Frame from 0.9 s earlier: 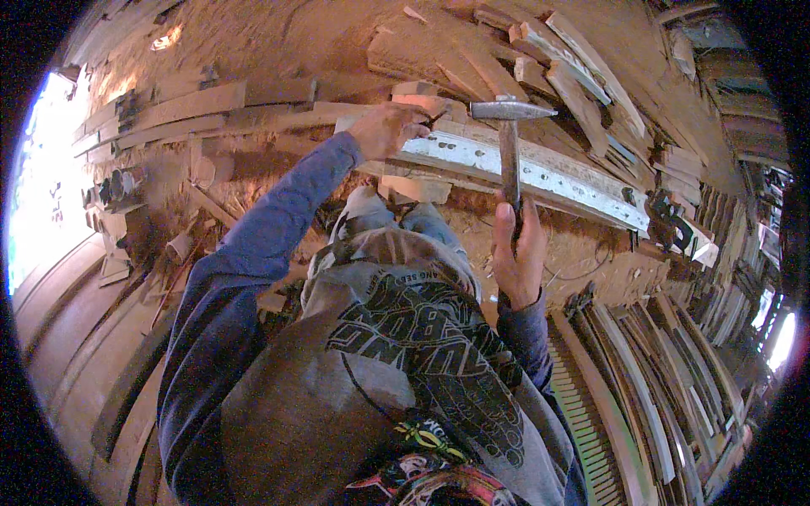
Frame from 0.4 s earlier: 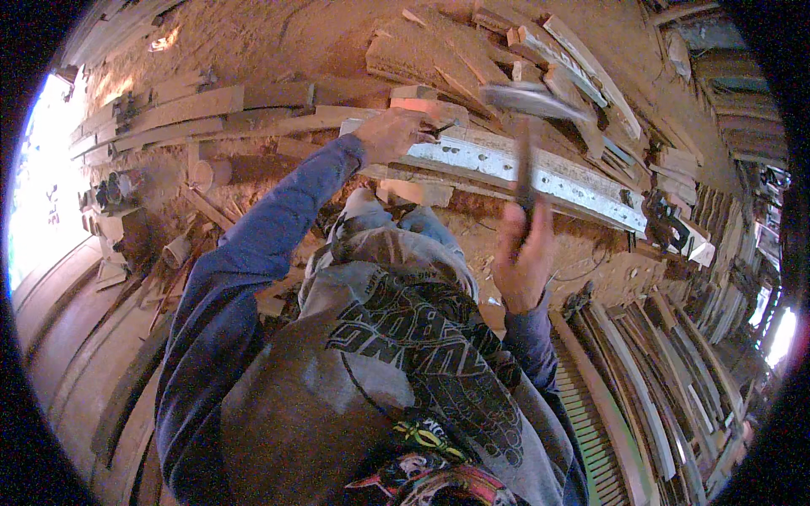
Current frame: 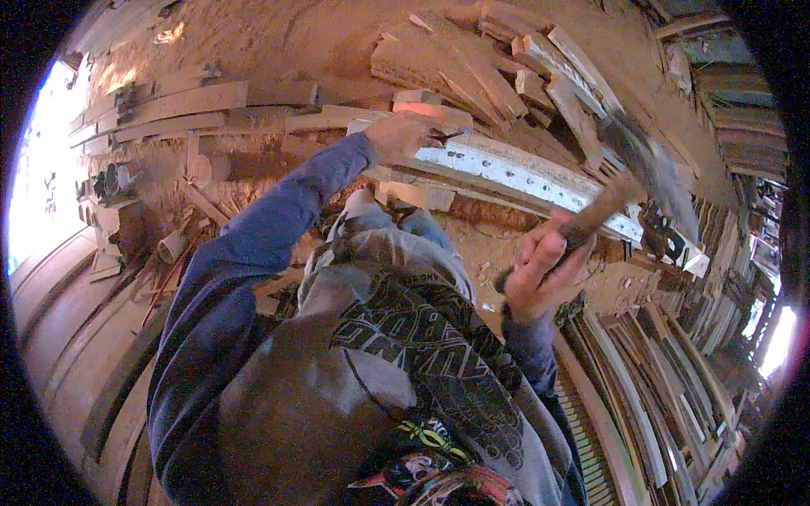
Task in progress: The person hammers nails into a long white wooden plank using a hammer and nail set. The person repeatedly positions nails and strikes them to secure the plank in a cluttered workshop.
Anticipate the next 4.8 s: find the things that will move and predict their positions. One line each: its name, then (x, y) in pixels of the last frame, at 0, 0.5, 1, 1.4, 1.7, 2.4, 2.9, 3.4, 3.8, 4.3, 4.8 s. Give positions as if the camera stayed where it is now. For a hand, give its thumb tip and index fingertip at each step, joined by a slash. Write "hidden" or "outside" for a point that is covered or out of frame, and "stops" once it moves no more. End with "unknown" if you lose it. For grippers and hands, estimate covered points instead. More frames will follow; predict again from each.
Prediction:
steel hammer with wooden handle: (610, 202) (538, 189) (533, 197) (528, 196) (521, 194) (520, 175) (517, 186) (517, 178) (533, 199) (494, 182) (476, 175)
thin dark metal nail set: (447, 135) (483, 137) (465, 115) (424, 120) (423, 121) (435, 136) (436, 134) (448, 132) (457, 121) (375, 96) (385, 101)
left hand: (431, 146)/(437, 138) (461, 145)/(465, 136) (461, 127)/(460, 123) (427, 117)/(430, 113) (424, 124)/(424, 117) (432, 143)/(437, 135) (421, 141)/(439, 131) (436, 137)/(451, 133) (445, 132)/(458, 129) (377, 100)/(376, 98) (386, 107)/(386, 108)
right hand: (525, 221)/(534, 206) (534, 215)/(518, 217) (528, 215)/(513, 222) (520, 219)/(510, 224) (515, 218)/(505, 231) (496, 236)/(502, 221) (496, 229)/(513, 216) (495, 215)/(499, 212) (521, 221)/(509, 224) (485, 214)/(481, 223) (467, 214)/(470, 218)

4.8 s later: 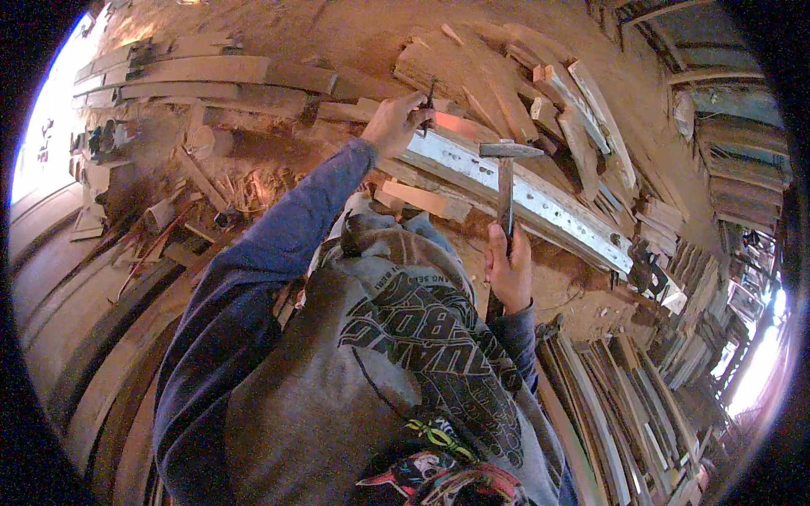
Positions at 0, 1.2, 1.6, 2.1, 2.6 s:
steel hammer with wooden handle: (505, 194) (530, 117) (618, 138) (513, 166) (531, 176)
thin dark metal nail set: (428, 108) (448, 124) (449, 122) (445, 112) (437, 95)
left hand: (428, 114)/(427, 114) (433, 134)/(446, 125) (433, 136)/(445, 124) (439, 120)/(436, 125) (431, 110)/(429, 112)
right hand: (493, 228)/(492, 232) (504, 185)/(520, 173) (528, 178)/(541, 172) (505, 199)/(510, 205) (518, 210)/(515, 217)

